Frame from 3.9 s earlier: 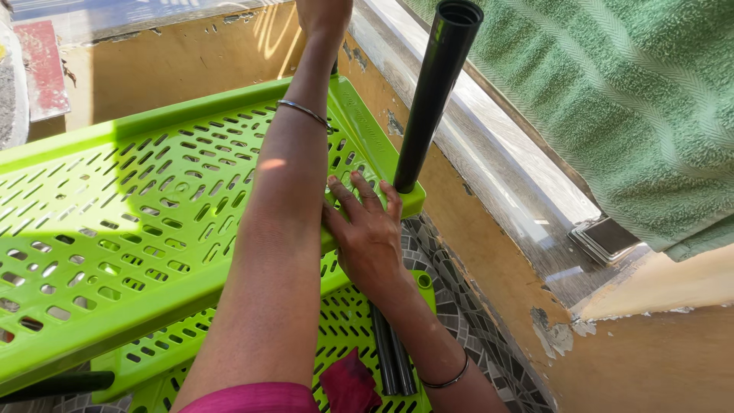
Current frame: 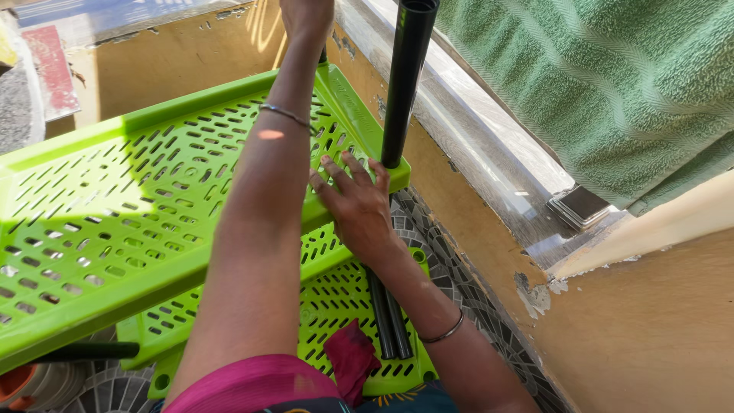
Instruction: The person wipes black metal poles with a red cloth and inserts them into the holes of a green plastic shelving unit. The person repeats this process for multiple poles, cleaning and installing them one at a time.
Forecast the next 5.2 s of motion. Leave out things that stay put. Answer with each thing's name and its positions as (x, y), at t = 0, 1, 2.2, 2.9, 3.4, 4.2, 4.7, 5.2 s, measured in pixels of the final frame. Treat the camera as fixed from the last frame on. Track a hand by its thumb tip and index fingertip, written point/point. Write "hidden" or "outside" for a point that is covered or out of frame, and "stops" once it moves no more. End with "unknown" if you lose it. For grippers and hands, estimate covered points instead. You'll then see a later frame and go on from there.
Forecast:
red cloth: (351, 358) (350, 352) (453, 306) (354, 385) (383, 373) (368, 392) (375, 364) (395, 354)
black pole: (380, 315) (380, 315) (379, 317) (341, 364) (323, 329) (300, 354) (310, 313) (334, 339)
left hand: outside (367, 387)/(355, 357) (391, 376)/(399, 349) (357, 362)/(341, 338) (370, 363)/(372, 351) (298, 325)/(304, 338) (334, 314)/(320, 322) (339, 334)/(338, 326)
right hand: (337, 202)/(315, 183) (424, 375)/(429, 344) (461, 307)/(461, 283) (349, 373)/(346, 349) (390, 366)/(368, 339) (362, 370)/(353, 370) (368, 361)/(363, 338) (428, 379)/(404, 315)

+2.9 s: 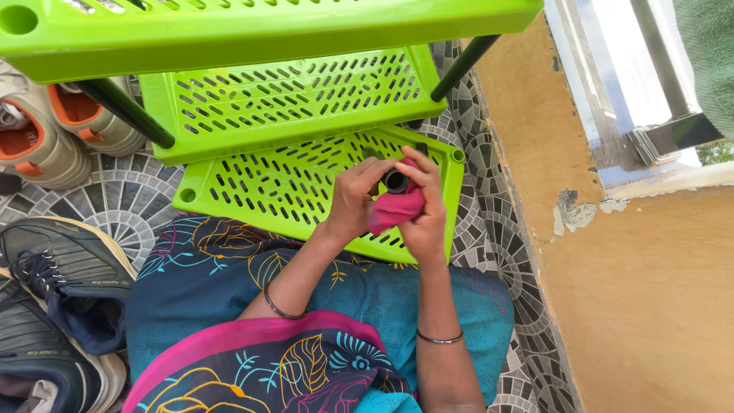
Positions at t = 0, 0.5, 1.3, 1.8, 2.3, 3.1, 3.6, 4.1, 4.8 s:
red cloth: (396, 208) (417, 215) (387, 237) (392, 224) (440, 198) (420, 225) (405, 216) (422, 199) (380, 187)
black pole: (393, 181) (380, 149) (346, 169) (359, 143) (368, 181) (362, 188) (353, 181) (377, 183) (393, 168)
left hand: (401, 193)/(397, 161) (408, 203)/(415, 190) (348, 145)/(348, 162) (378, 156)/(360, 161) (369, 184)/(373, 174) (363, 182)/(371, 183) (383, 194)/(387, 193) (394, 186)/(395, 169) (372, 153)/(382, 136)
right hand: (390, 200)/(401, 170) (426, 212)/(415, 179) (387, 217)/(378, 216) (386, 220)/(388, 199) (472, 220)/(459, 168) (422, 220)/(411, 200) (409, 209)/(404, 197) (417, 203)/(433, 174) (377, 169)/(390, 151)

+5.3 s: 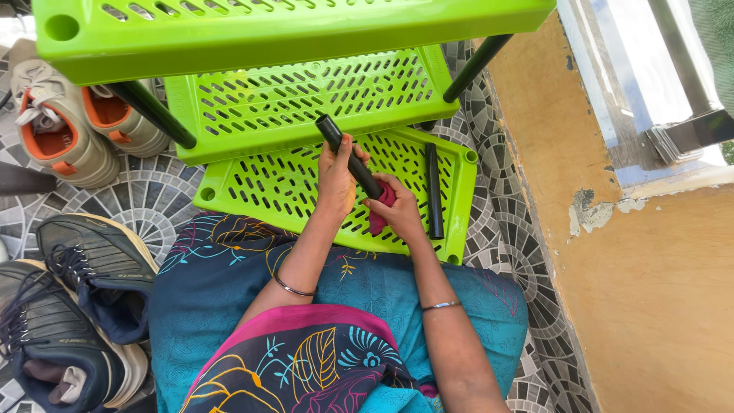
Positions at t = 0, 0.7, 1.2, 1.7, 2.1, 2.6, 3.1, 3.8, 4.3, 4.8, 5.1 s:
red cloth: (381, 206) (431, 179) (464, 271) (439, 242) (412, 230) (426, 219) (433, 185) (439, 225) (439, 230) (446, 212) (421, 197)
black pole: (350, 157) (384, 240) (390, 235) (376, 179) (359, 162) (368, 173) (367, 178) (372, 182) (372, 190) (378, 183) (420, 197)
left hand: (347, 137)/(348, 138) (415, 222)/(409, 221) (399, 244)/(408, 228) (401, 196)/(406, 195) (374, 167)/(380, 136) (364, 154)/(353, 138) (390, 191)/(402, 175) (381, 193)/(387, 180) (366, 181)/(370, 181) (388, 186)/(379, 185) (404, 211)/(397, 187)
right hand: (367, 203)/(374, 180) (433, 170)/(431, 155) (451, 273)/(439, 245) (439, 224)/(435, 208) (411, 222)/(415, 208) (416, 225)/(438, 196) (426, 194)/(442, 160) (439, 216)/(427, 196) (432, 222)/(421, 200) (443, 206)/(456, 174) (411, 182)/(430, 167)

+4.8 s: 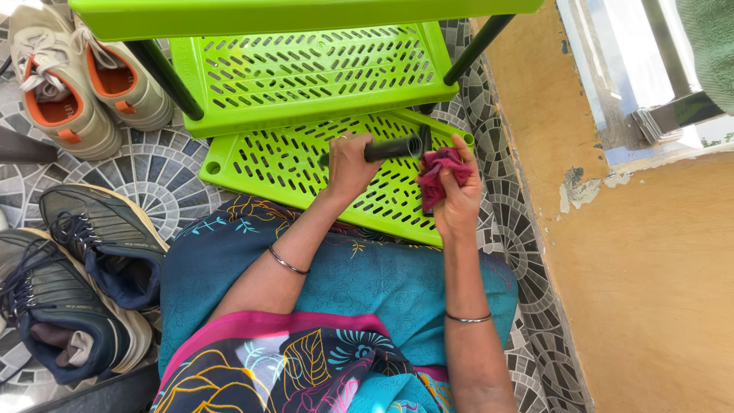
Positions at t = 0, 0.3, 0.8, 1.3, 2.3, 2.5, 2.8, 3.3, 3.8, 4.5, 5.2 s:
red cloth: (439, 176) (416, 160) (399, 155) (361, 175) (382, 203) (384, 208) (401, 213) (396, 152) (406, 169) (411, 198) (411, 190)
black pole: (373, 150) (413, 163) (394, 164) (349, 139) (331, 141) (336, 146) (335, 139) (345, 140) (356, 150) (356, 143) (361, 132)
left hand: (382, 154)/(373, 152) (397, 180)/(390, 156) (381, 165)/(383, 133) (365, 109)/(360, 118) (286, 80)/(299, 102) (309, 84)/(310, 105) (296, 82)/(298, 100) (386, 159)/(387, 139) (377, 164)/(376, 153) (388, 149)/(386, 149) (375, 138)/(361, 133)
right hand: (437, 169)/(450, 139) (407, 144)/(426, 130) (388, 150)/(402, 138) (350, 176)/(355, 158) (379, 181)/(377, 172) (376, 192)/(374, 182) (398, 204)/(396, 181) (389, 159)/(393, 125) (406, 167)/(399, 151) (401, 181)/(393, 171) (410, 171)/(412, 154)

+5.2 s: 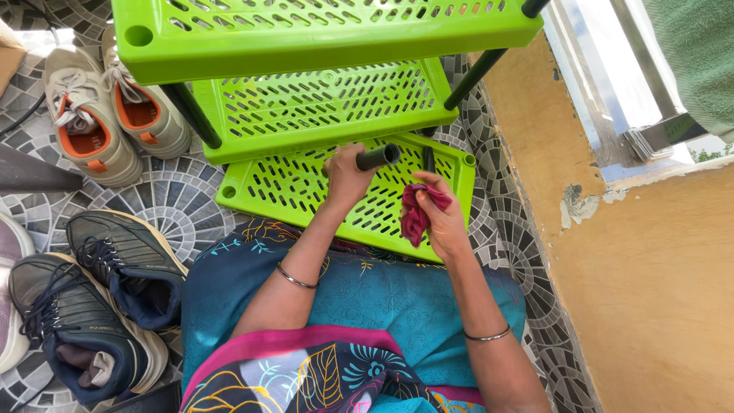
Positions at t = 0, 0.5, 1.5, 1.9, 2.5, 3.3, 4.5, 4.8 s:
red cloth: (417, 212) (397, 169) (381, 209) (388, 211) (373, 241) (408, 193) (409, 203) (409, 192)
black pole: (367, 159) (402, 165) (343, 161) (328, 154) (339, 154) (372, 168) (398, 196) (397, 191)
left hand: (380, 164)/(367, 160) (368, 182)/(374, 160) (315, 123)/(320, 129) (301, 123)/(317, 134) (331, 121)/(341, 138) (388, 178)/(371, 174) (410, 208)/(406, 197) (413, 196)/(405, 186)
right hand: (415, 195)/(416, 178) (382, 167)/(398, 146) (364, 205)/(372, 188) (380, 202)/(383, 180) (364, 218)/(358, 216) (402, 182)/(416, 160) (419, 207)/(402, 199) (415, 189)/(399, 183)

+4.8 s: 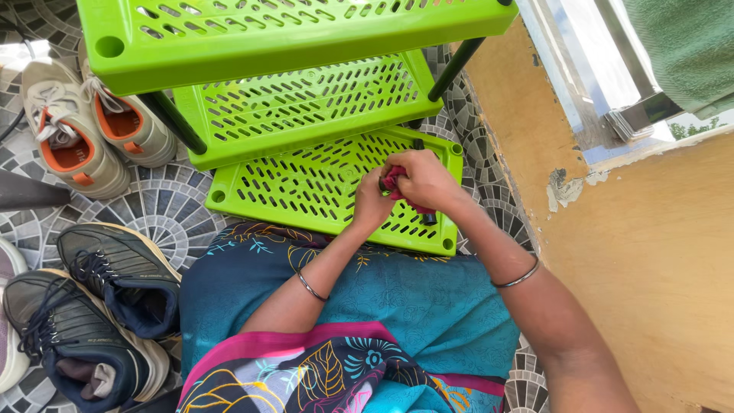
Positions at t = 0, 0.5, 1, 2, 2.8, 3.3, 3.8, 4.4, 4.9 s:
red cloth: (397, 186) (371, 195) (379, 191) (395, 182) (403, 193) (411, 195) (419, 211) (378, 174) (371, 214)
black pole: (385, 185) (377, 171) (376, 165) (339, 166) (351, 169) (364, 187) (377, 185) (376, 180) (343, 165)
left hand: (402, 189)/(393, 179) (393, 181)/(389, 167) (397, 168)/(382, 159) (384, 175)/(382, 169) (364, 175)/(366, 167) (377, 196)/(376, 188) (392, 189)/(383, 183) (384, 161)/(383, 150) (311, 121)/(327, 136)
right hand: (403, 182)/(387, 177) (368, 189)/(371, 164) (357, 187)/(362, 176) (394, 178)/(391, 168) (404, 188)/(399, 180) (418, 195)/(410, 188) (413, 187)/(406, 175) (375, 158)/(382, 140) (365, 203)/(368, 185)

